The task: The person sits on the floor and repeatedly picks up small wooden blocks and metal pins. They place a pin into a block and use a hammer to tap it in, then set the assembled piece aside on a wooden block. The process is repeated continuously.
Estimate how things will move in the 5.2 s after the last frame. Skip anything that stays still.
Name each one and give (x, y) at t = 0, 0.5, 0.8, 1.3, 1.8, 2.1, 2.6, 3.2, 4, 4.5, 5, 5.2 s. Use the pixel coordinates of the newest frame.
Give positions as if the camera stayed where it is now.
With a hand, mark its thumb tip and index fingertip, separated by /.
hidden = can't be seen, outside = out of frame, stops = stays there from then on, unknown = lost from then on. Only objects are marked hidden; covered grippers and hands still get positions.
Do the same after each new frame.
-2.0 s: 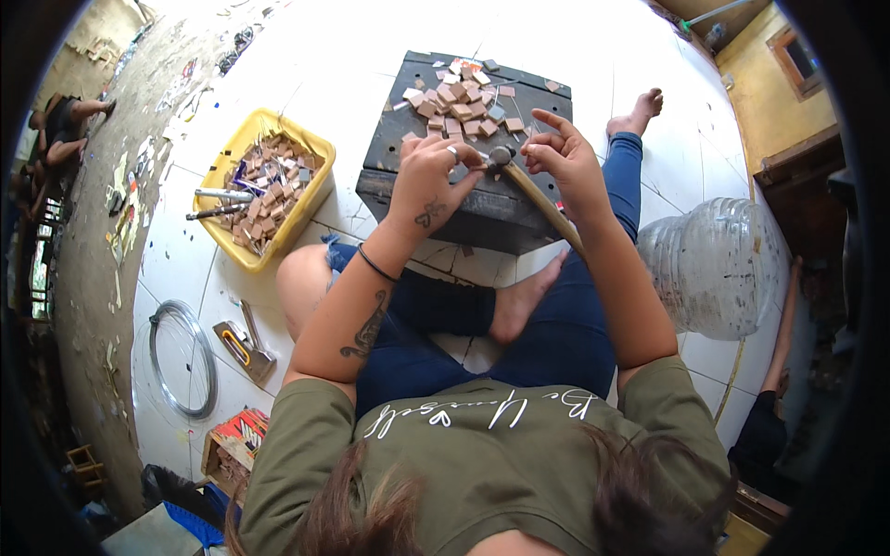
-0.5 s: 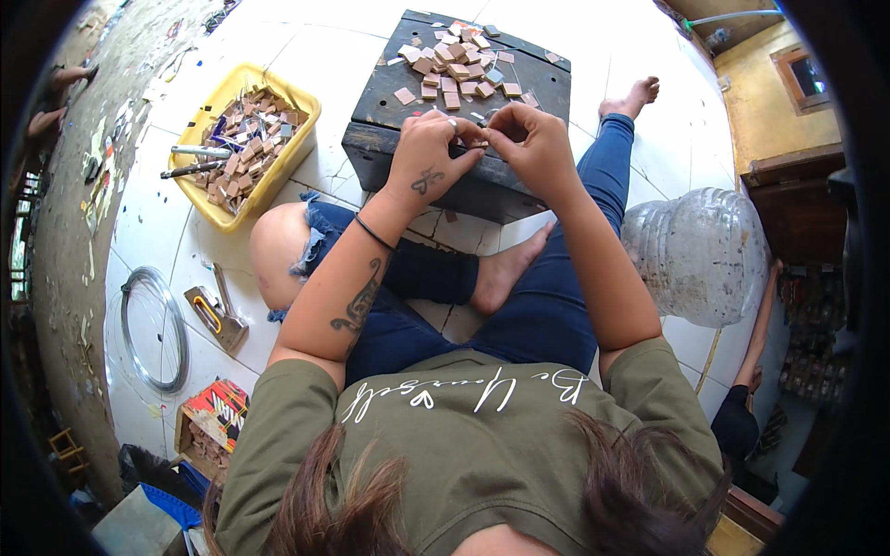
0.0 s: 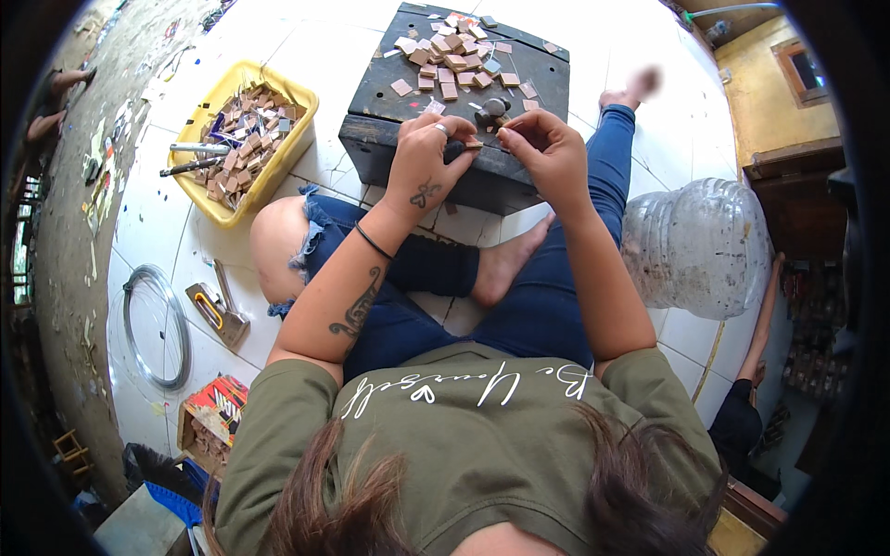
wooden-handled hammer: (496, 114) (496, 114) (496, 114) (496, 114) (566, 184) (564, 213) (572, 201) (565, 198) (587, 89) (555, 57) (559, 88) (559, 88)
small square wooden block: (474, 145) (474, 144) (473, 143) (480, 135) (480, 135) (478, 134) (477, 135) (477, 134) (465, 125) hidden hidden hidden
thin metal pin: (498, 129) (482, 137) (481, 136) (482, 133) (483, 129) (483, 129) (482, 130) (480, 130) hidden hidden hidden hidden
left hand: (473, 147)/(470, 136) (476, 151)/(469, 145) (476, 151)/(469, 144) (479, 141)/(473, 140) (479, 138)/(471, 140) (477, 138)/(470, 139) (477, 138)/(469, 139) (476, 137)/(469, 138) (463, 126)/(457, 123) (230, 143)/(223, 137) (436, 83)/(426, 70) (435, 79)/(429, 72)
right hand: (501, 133)/(502, 130) (486, 136)/(488, 132) (485, 136)/(487, 132) (531, 154)/(534, 125) (581, 241)/(586, 187) (582, 248)/(580, 192) (584, 246)/(582, 192) (587, 237)/(587, 183) (595, 130)/(595, 102) (533, 93)/(539, 77) (497, 82)/(501, 68) (493, 84)/(508, 73)

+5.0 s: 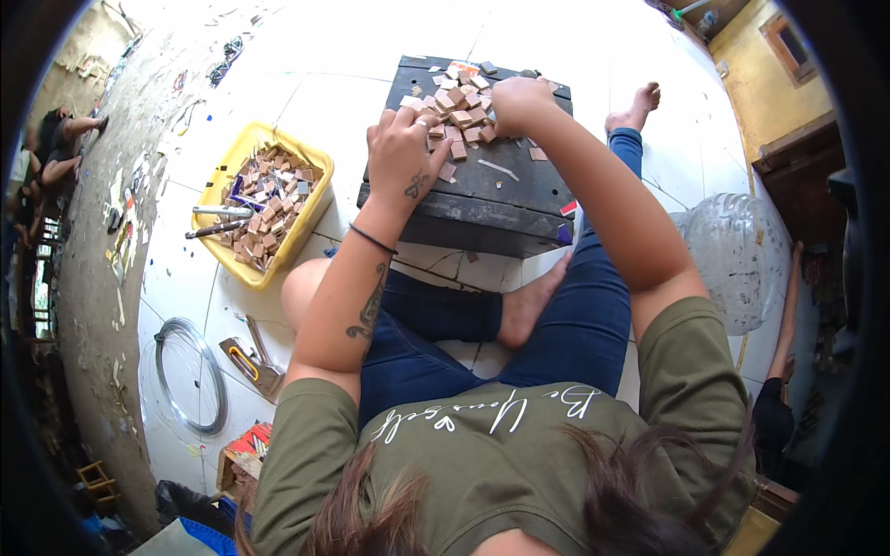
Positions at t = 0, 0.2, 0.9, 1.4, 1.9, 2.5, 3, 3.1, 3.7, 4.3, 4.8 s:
wooden-handled hammer: (530, 75) (530, 75) (530, 75) (530, 75) (530, 75) (530, 75) (530, 75) (530, 75) (530, 75) (563, 119) (567, 223)
small square wooden block: hidden (437, 132) (485, 183) (491, 195) (491, 194) (491, 194) (491, 193) (491, 193) (490, 196) (494, 183) (493, 185)
thin metal pin: hidden hidden (503, 120) (507, 170) (496, 187) (495, 189) (493, 189) (493, 189) (490, 189) (494, 185) (497, 181)
left hand: (444, 140)/(433, 126) (443, 135)/(436, 127) (488, 189)/(487, 176) (491, 202)/(482, 196) (492, 203)/(482, 196) unknown
right hand: (503, 129)/(506, 112) (499, 130)/(512, 116) (513, 121)/(517, 124) (509, 170)/(510, 163) (500, 183)/(504, 176) (500, 185)/(503, 179) (497, 186)/(501, 178) (497, 186)/(500, 178) (491, 186)/(493, 177) (580, 154)/(580, 126) (606, 290)/(601, 243)

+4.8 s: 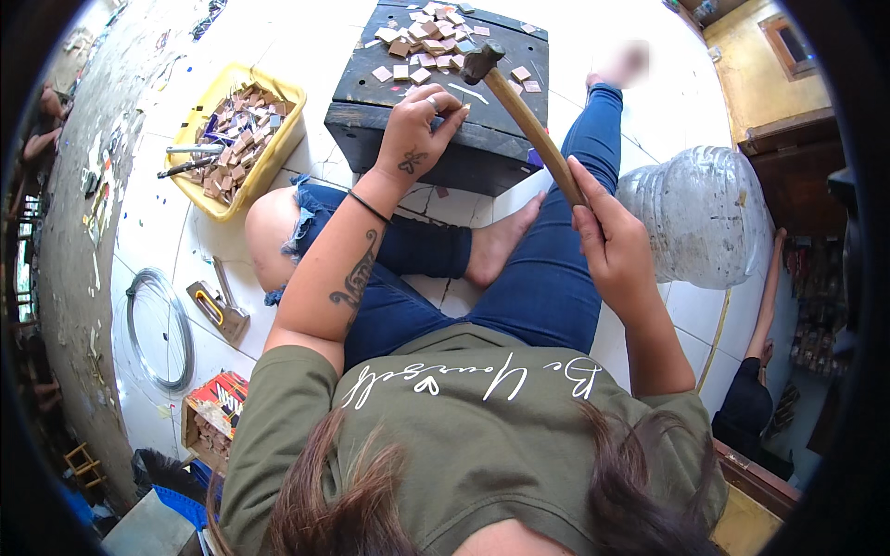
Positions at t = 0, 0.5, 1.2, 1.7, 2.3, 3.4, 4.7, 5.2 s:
wooden-handled hammer: (537, 135) (524, 145) (523, 145) (549, 62) (492, 21) (492, 21) (525, 56) (537, 117)
left hand: (466, 111)/(458, 113) (463, 115)/(455, 116) (463, 116)/(454, 117) (456, 113)/(449, 112) (273, 115)/(261, 96) (458, 134)/(452, 128) (467, 123)/(462, 120) (465, 126)/(464, 121)
right hand: (579, 208)/(573, 156) (569, 211)/(559, 161) (569, 211)/(558, 166) (568, 105)/(567, 75) (488, 61)/(486, 57) (480, 107)/(483, 97) (537, 91)/(549, 72) (581, 192)/(572, 153)

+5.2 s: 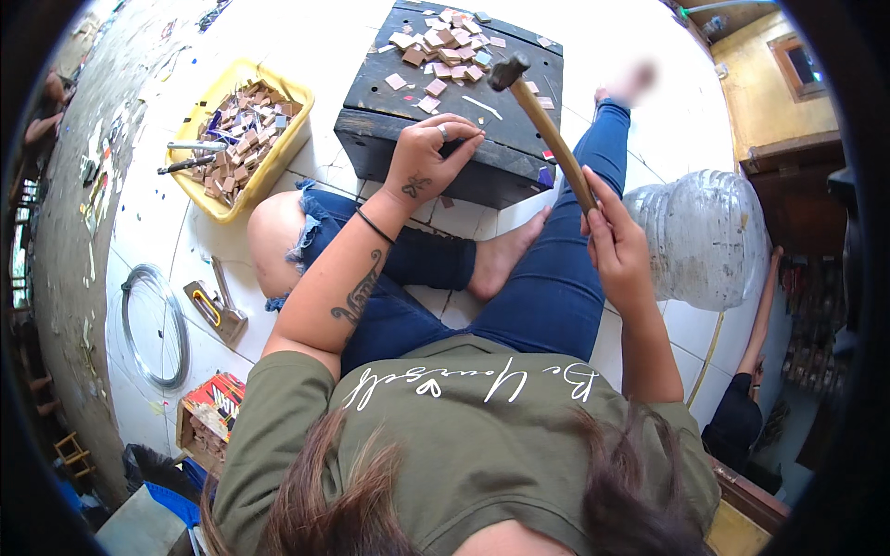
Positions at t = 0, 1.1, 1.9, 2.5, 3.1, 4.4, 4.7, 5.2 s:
wooden-handled hammer: (552, 138) (561, 164) (540, 187) (537, 67) stops
small square wooden block: hidden hidden hidden hidden (439, 90) (477, 131) (481, 124) (489, 126)
thin metal pin: hidden hidden hidden hidden (492, 74) (482, 120) (483, 116) hidden
left hand: (477, 141)/(477, 135) (478, 132)/(473, 132) (475, 135)/(470, 133) (248, 118)/(243, 118) (436, 92)/(429, 78) (474, 138)/(469, 132) (487, 129)/(481, 125) (487, 129)/(482, 129)
right hand: (590, 215)/(584, 175) (594, 242)/(590, 197) (584, 242)/(582, 196) (540, 98)/(548, 77) (504, 75)/(511, 67) (487, 118)/(489, 113) (486, 116)/(490, 109) (514, 106)/(526, 81)

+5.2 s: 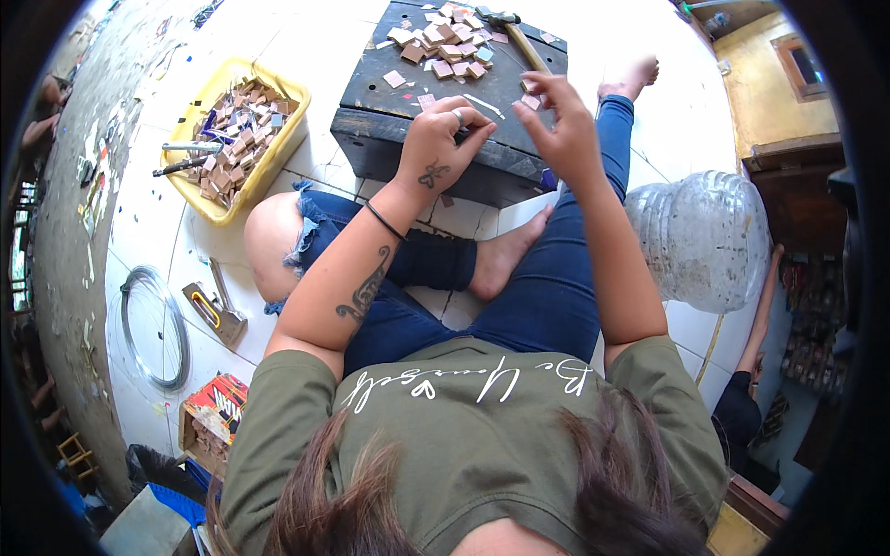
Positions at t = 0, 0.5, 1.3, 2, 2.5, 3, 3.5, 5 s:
wooden-handled hammer: (535, 61) (535, 61) (535, 61) (535, 61) (535, 61) (546, 59) (542, 146) (519, 117)
small square wooden block: (491, 125) (465, 144) hidden hidden hidden hidden hidden hidden
small square wooden block: hidden (435, 68) (446, 130) (454, 128) (460, 127) (467, 125) (466, 124) hidden
thin metal pin: hidden hidden (482, 114) (466, 124) (458, 119) (464, 119) (469, 120) (489, 143)
left hand: (489, 129)/(483, 128) (446, 72)/(431, 59) (446, 137)/(442, 126) unknown
right hand: (517, 105)/(529, 79) (526, 98)/(514, 81) (484, 114)/(484, 112) (471, 121)/(472, 113) (464, 121)/(471, 112) (562, 85)/(563, 66) (582, 226)/(581, 169) (495, 146)/(492, 141)

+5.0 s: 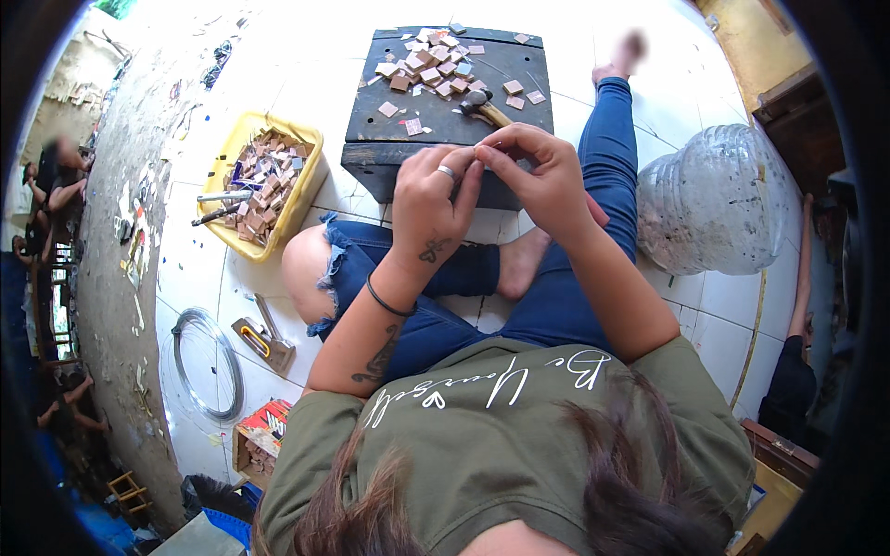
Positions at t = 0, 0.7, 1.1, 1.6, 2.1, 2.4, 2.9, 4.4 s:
wooden-handled hammer: (499, 120) (499, 120) (499, 120) (519, 143) (510, 170) (509, 163) (527, 135) (487, 105)
thin metal pin: (474, 149) (492, 135) (495, 141) (463, 152) (463, 157) (461, 155) (459, 157) (484, 138)
left hand: (478, 164)/(476, 160) (483, 151)/(493, 164) (482, 165)/(492, 181) (462, 165)/(468, 184) (464, 167)/(469, 187) (462, 167)/(468, 186) (460, 171)/(468, 188) (478, 155)/(473, 150)
right hand: (478, 151)/(476, 146) (493, 131)/(498, 136) (496, 132)/(499, 136) (545, 181)/(534, 147) (541, 215)/(522, 169) (538, 203)/(519, 159) (551, 171)/(540, 136) (485, 132)/(488, 128)

